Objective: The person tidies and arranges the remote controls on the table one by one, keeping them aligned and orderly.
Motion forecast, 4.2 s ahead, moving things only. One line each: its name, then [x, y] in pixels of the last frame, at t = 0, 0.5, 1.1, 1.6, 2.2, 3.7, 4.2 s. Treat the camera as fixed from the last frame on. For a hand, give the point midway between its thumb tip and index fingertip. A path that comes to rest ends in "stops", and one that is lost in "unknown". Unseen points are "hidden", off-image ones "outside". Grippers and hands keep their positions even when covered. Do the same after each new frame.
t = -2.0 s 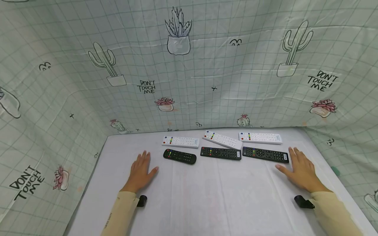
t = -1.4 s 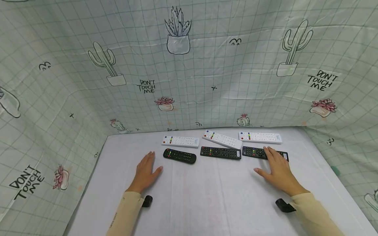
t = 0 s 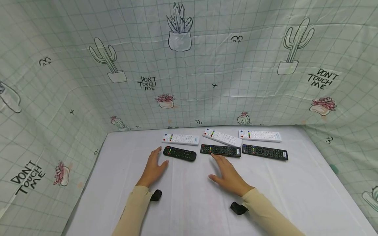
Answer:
rounded black remote control: [180, 154] [180, 154] [180, 154] [180, 154] [180, 156] [177, 178] [176, 181]
left hand: [166, 153] [168, 152] [170, 151] [170, 150] [169, 152] [167, 167] [168, 170]
right hand: [212, 163] [205, 161] [199, 158] [195, 157] [195, 158] [191, 185] [188, 191]

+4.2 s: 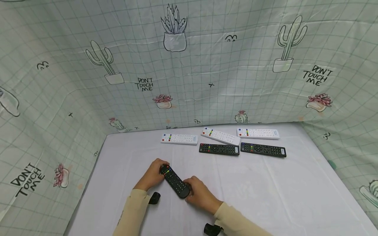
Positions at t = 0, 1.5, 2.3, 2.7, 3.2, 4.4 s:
rounded black remote control: [175, 181] [165, 188] [161, 189] [161, 188] stops
left hand: [167, 170] [166, 172] [164, 173] [164, 173] [164, 171] [185, 156]
right hand: [187, 190] [173, 196] [168, 197] [167, 197] [172, 195] [213, 168]

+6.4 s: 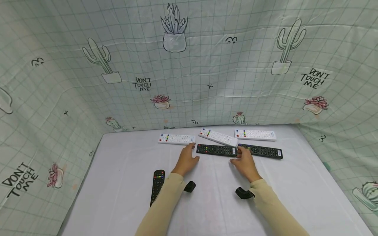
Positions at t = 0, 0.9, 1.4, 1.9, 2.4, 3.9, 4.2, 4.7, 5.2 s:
black remote with red button: [217, 150] [216, 151] [216, 155] [212, 161] [206, 165] [193, 185] [191, 187] [183, 190] [178, 193]
left hand: [198, 149] [201, 150] [199, 151] [196, 155] [190, 156] [181, 169] [180, 170] [177, 170] [175, 171]
right hand: [236, 153] [234, 153] [234, 159] [230, 166] [223, 174] [204, 198] [200, 200] [191, 202] [184, 203]

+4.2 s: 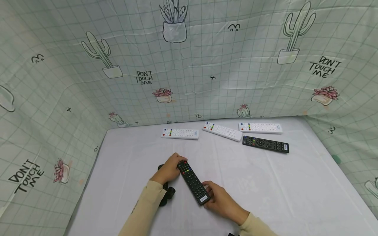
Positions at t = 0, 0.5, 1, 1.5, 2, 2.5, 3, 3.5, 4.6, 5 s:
black remote with red button: [193, 182] [184, 186] [178, 189] [175, 189] [172, 185] stops
left hand: [183, 164] [180, 165] [178, 166] [178, 166] [180, 162] [199, 156] [214, 154] [226, 156] [238, 152] [241, 149]
right hand: [204, 194] [194, 196] [188, 198] [183, 197] [186, 198] [208, 187] [238, 170] [263, 159] [285, 152] [286, 150]

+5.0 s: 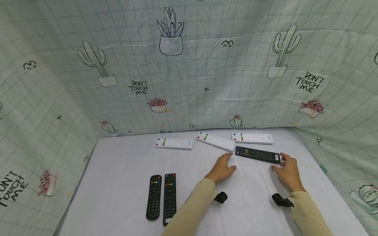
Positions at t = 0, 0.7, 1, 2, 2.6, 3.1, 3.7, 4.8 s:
black remote with blue button: [258, 155] [258, 155] [258, 154] [257, 162] [246, 170] [236, 174] [225, 179] [207, 188]
left hand: [235, 159] [236, 156] [238, 155] [237, 159] [225, 167] [216, 169] [205, 170] [194, 173]
right hand: [277, 159] [275, 157] [275, 157] [274, 164] [262, 171] [254, 176] [245, 184] [224, 199]

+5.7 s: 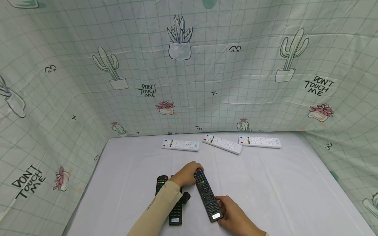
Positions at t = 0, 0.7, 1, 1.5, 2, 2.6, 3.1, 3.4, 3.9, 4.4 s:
black remote with blue button: [207, 195] [202, 197] [200, 198] [196, 199] stops
left hand: [200, 175] [199, 176] [198, 177] [195, 177] [194, 178] [188, 172] [178, 162] [168, 156] [161, 149] [164, 146]
right hand: [219, 208] [213, 210] [209, 212] [205, 212] [203, 213] [207, 209] [209, 197] [211, 181] [207, 162] [203, 152]

